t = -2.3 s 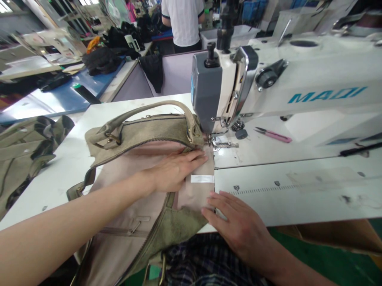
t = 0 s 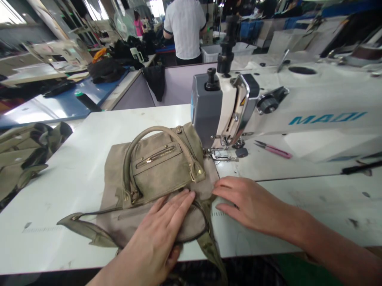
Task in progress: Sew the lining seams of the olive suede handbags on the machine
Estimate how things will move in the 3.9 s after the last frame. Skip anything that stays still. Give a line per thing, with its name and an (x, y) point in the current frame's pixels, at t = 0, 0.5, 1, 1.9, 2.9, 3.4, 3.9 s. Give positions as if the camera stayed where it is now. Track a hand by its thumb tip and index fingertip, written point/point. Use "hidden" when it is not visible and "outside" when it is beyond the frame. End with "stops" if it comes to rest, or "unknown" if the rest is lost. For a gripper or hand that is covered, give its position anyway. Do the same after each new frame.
olive suede handbag: (156, 181) (156, 165) (156, 176) (156, 175) (160, 156) (160, 156) (158, 147)
left hand: (173, 239)/(195, 199) (168, 208)/(197, 189) (181, 221)/(203, 206) (180, 213)/(208, 197) (195, 181)/(209, 175) (200, 183)/(208, 178) (200, 165)/(207, 159)
right hand: (217, 200)/(213, 202) (207, 202)/(199, 203) (224, 206)/(208, 205) (216, 189)/(210, 191) (219, 181)/(207, 175) (222, 181)/(208, 174) (225, 180)/(212, 170)

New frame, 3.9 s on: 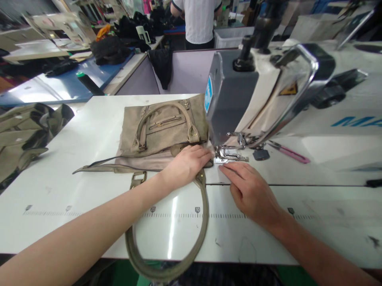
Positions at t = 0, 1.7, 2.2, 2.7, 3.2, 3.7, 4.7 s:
olive suede handbag: (162, 138) (114, 168) (114, 168) (95, 182) (64, 205) (63, 205) (82, 192)
pink thread snips: (289, 153) (285, 151) (286, 156) (289, 157) (185, 180) (185, 178) (296, 162)
right hand: (233, 181)/(219, 168) (280, 151)/(281, 147) (290, 155)/(282, 152) (281, 160)/(279, 154) (182, 180)/(189, 184) (178, 178)/(184, 181) (273, 194)/(264, 171)

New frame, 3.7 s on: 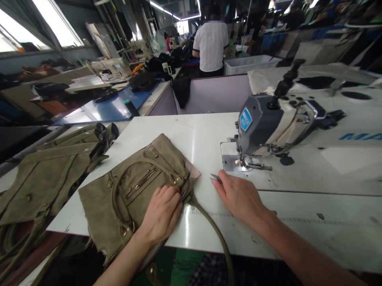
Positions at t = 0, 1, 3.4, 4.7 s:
olive suede handbag: (137, 195) (140, 189) (155, 210) (172, 190)
pink thread snips: (221, 180) (313, 167) stops
left hand: (180, 202)/(181, 206) (174, 163)/(169, 163) (188, 170)/(207, 165) (218, 152)/(213, 150)
right hand: (214, 180)/(218, 184) (301, 194)/(289, 173) (200, 256)/(186, 225) (226, 187)/(214, 185)

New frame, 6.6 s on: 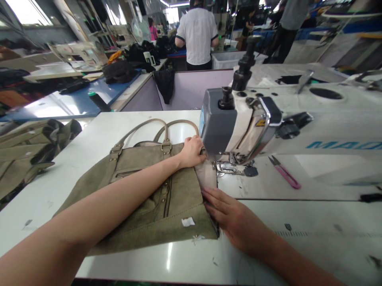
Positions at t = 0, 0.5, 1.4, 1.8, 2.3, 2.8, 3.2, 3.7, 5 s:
olive suede handbag: (149, 197) (151, 194) (114, 237) (116, 234) (121, 235) (123, 229) (130, 227) (143, 199) (133, 209)
right hand: (218, 216)/(199, 206) (217, 214)/(199, 202) (217, 264)/(200, 257) (213, 282)/(194, 267) outside/(199, 277) outside/(199, 275) outside/(215, 280) (223, 254)/(211, 258) (213, 217)/(198, 210)

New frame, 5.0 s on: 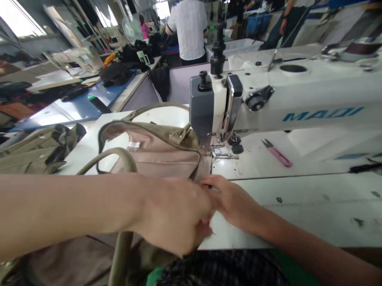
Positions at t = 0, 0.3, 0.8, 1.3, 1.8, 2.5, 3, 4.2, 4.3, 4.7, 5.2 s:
olive suede handbag: (137, 191) (142, 197) (146, 202) (147, 196) (147, 193) (150, 194) (155, 188) (156, 193) (158, 191) (157, 178) (157, 175)
right hand: (209, 194)/(195, 190) (207, 220)/(194, 220) (216, 188)/(201, 180) (216, 180)/(208, 165) (210, 184)/(198, 184) (215, 217)/(195, 208) (222, 195)/(201, 190) (218, 218)/(214, 228) (219, 214)/(214, 224) (217, 207)/(209, 210) (219, 209)/(208, 210)

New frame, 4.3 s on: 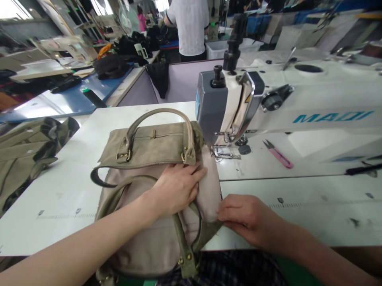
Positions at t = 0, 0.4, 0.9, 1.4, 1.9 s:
olive suede handbag: (159, 191) (158, 178) (159, 175) (160, 162) (163, 146)
left hand: (196, 181)/(206, 168) (217, 259)/(209, 208) (193, 222)/(204, 208) (196, 207)/(209, 197) (195, 176)/(208, 170)
right hand: (223, 215)/(218, 225) (220, 207)/(213, 210) (223, 210)/(212, 211) (225, 207)/(210, 201) (221, 180)/(208, 175)

